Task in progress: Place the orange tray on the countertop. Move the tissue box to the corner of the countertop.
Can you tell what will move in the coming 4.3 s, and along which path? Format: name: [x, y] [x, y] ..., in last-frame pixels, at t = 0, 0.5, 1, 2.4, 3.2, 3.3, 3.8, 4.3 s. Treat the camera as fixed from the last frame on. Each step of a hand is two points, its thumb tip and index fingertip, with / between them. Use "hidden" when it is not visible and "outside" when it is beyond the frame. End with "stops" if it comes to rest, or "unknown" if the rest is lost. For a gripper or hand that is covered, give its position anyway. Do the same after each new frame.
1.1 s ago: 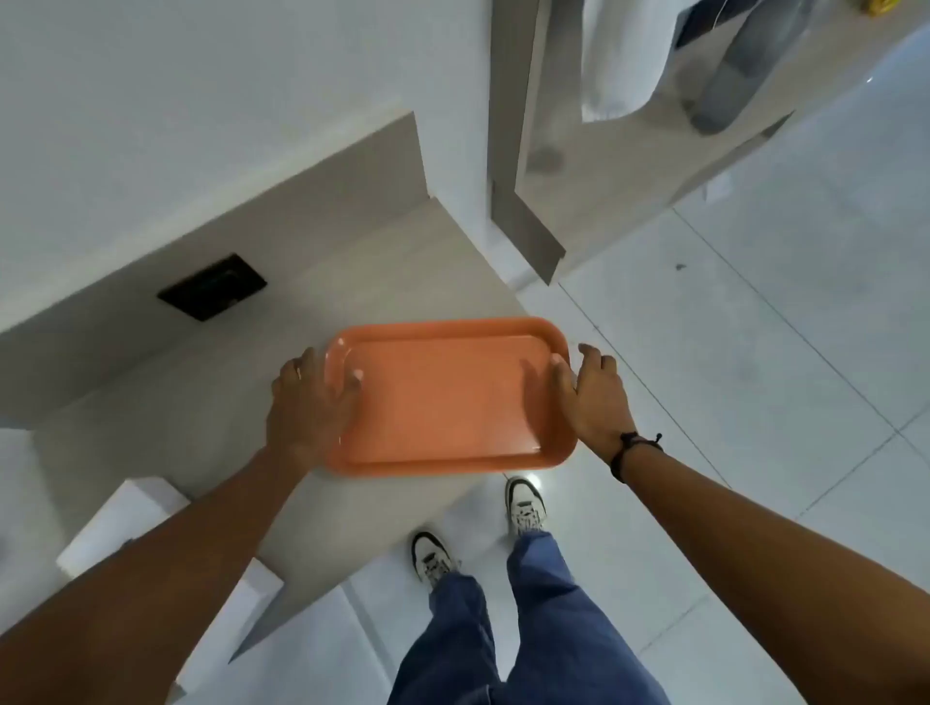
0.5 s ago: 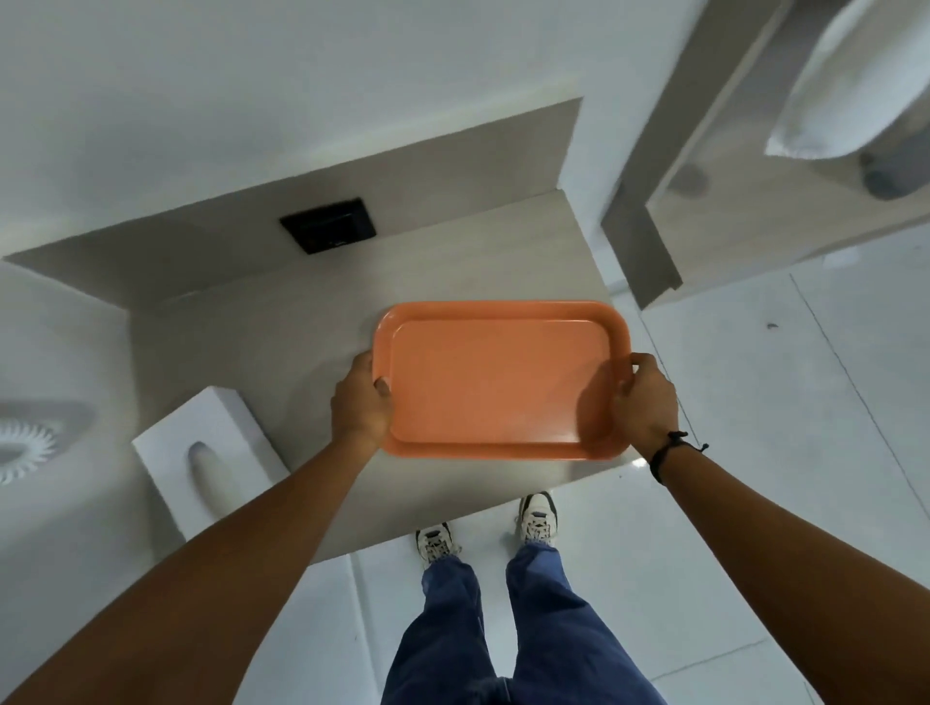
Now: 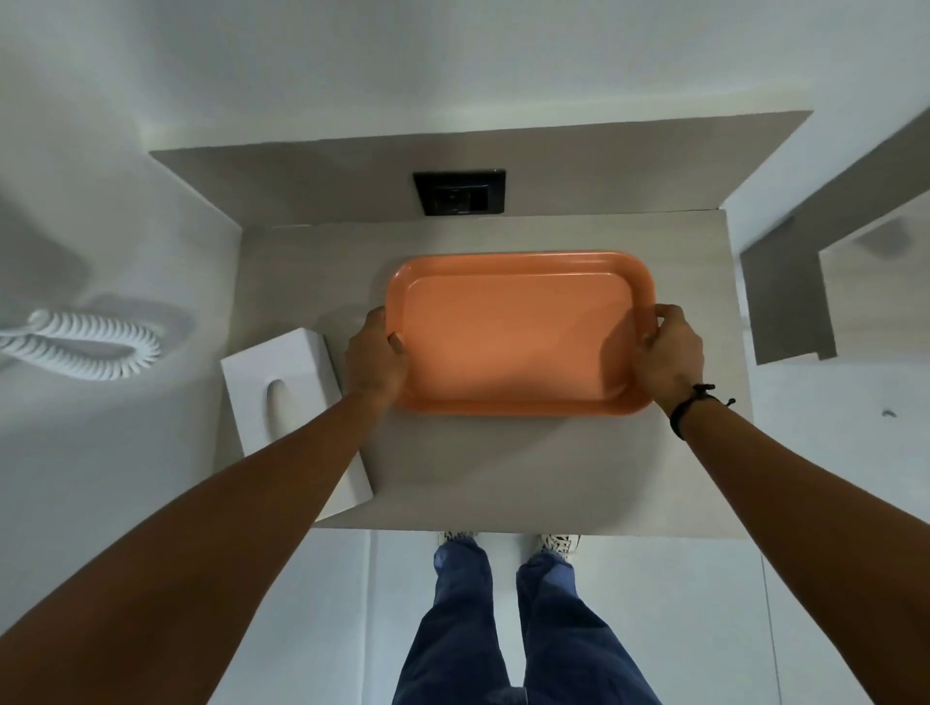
orange plastic tray: [520, 333] [520, 330] [520, 327] [519, 290] stops
white tissue box: [291, 423] [291, 423] [291, 423] [289, 429] [285, 400] [283, 380] [274, 306] [264, 294]
left hand: [391, 335]/[384, 314] [454, 380]/[416, 335] [480, 454]/[444, 392] [351, 423]/[271, 393] [341, 423]/[274, 375] [333, 407]/[272, 356] [312, 341]/[262, 280] [292, 361]/[231, 321]
right hand: [655, 334]/[653, 317] [600, 384]/[617, 341] [579, 447]/[592, 397] [389, 444]/[385, 387] [379, 438]/[375, 376] [380, 436]/[377, 375] [380, 438]/[374, 376] [321, 411]/[342, 355]

